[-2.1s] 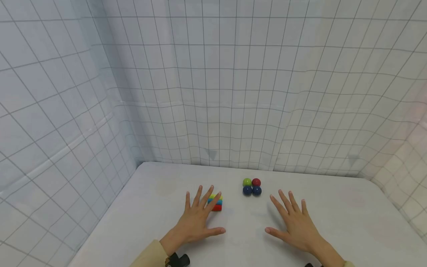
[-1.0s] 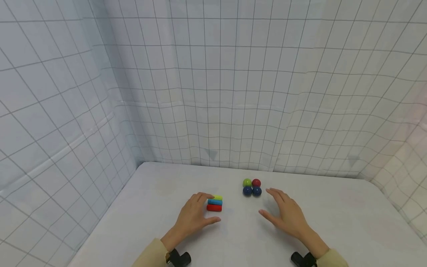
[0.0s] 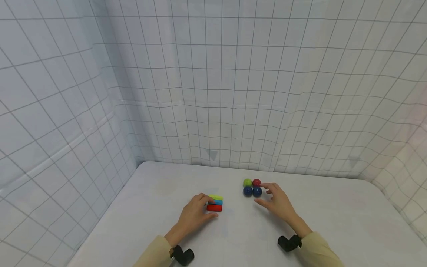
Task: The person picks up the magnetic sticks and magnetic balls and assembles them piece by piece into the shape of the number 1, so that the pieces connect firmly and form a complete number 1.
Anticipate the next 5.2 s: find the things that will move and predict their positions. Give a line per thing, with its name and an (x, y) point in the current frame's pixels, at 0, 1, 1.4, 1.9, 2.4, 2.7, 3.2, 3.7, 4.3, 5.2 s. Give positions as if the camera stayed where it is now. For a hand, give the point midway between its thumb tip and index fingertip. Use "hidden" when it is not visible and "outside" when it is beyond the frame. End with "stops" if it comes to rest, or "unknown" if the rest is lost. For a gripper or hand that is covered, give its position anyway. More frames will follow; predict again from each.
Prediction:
red magnetic stick: (215, 208) (215, 209) (215, 208) (217, 210) (219, 212) (220, 213) (223, 213) (227, 214) (233, 215) (237, 215)
dark blue magnetic ball: (257, 191) (257, 191) (258, 191) (258, 192) (261, 195) (261, 197) (260, 199) (259, 200) (257, 201) (255, 201)
left hand: (209, 209) (209, 209) (209, 209) (210, 211) (212, 213) (215, 213) (217, 215) (221, 217) (226, 217) (231, 217)

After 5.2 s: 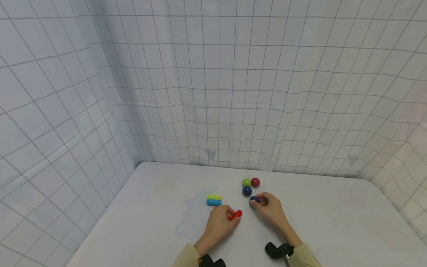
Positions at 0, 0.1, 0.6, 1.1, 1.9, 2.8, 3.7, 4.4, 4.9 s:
red magnetic stick: (236, 215) (237, 215) (239, 214) (241, 213) (244, 212) (246, 211) stops
left hand: (230, 217) (231, 217) (232, 216) (234, 215) (236, 213) (239, 212) stops

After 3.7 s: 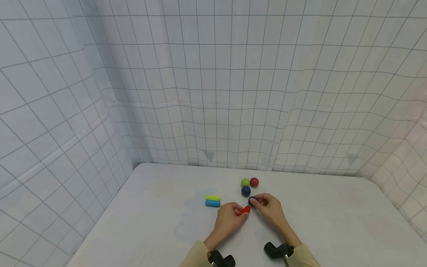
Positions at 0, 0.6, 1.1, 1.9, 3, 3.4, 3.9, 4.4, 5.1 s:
left hand: (239, 212) (239, 212) (240, 211) (240, 211) (242, 211) (242, 211) (243, 210) (242, 209) (238, 203)

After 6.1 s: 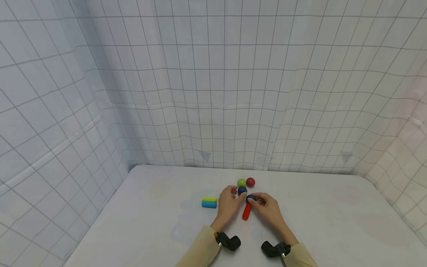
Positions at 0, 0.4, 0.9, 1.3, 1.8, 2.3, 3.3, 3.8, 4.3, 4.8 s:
dark blue magnetic ball: (242, 191) (242, 191) (242, 191) (242, 191) (242, 191) (242, 191) (241, 193) (241, 196) (240, 200) (241, 202)
left hand: (234, 191) (235, 190) (236, 190) (236, 191) (235, 191) (235, 191) (234, 192) (234, 196) (234, 200) (234, 202)

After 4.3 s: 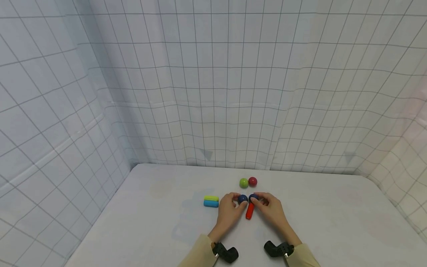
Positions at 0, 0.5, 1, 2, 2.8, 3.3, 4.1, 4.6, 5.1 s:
dark blue magnetic ball: (242, 200) (242, 202) (241, 206) (240, 212) (240, 213) (241, 214) (241, 216) stops
left hand: (236, 199) (236, 202) (235, 205) (234, 211) (235, 213) (236, 214) (236, 216) stops

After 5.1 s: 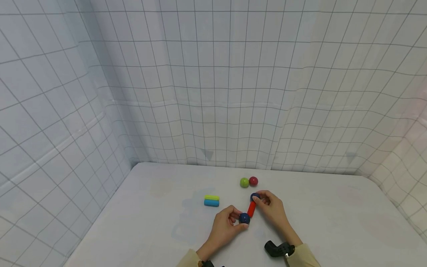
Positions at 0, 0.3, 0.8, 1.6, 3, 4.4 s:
right hand: (248, 196) (248, 196) (248, 196) (248, 196) (248, 195) (251, 208)

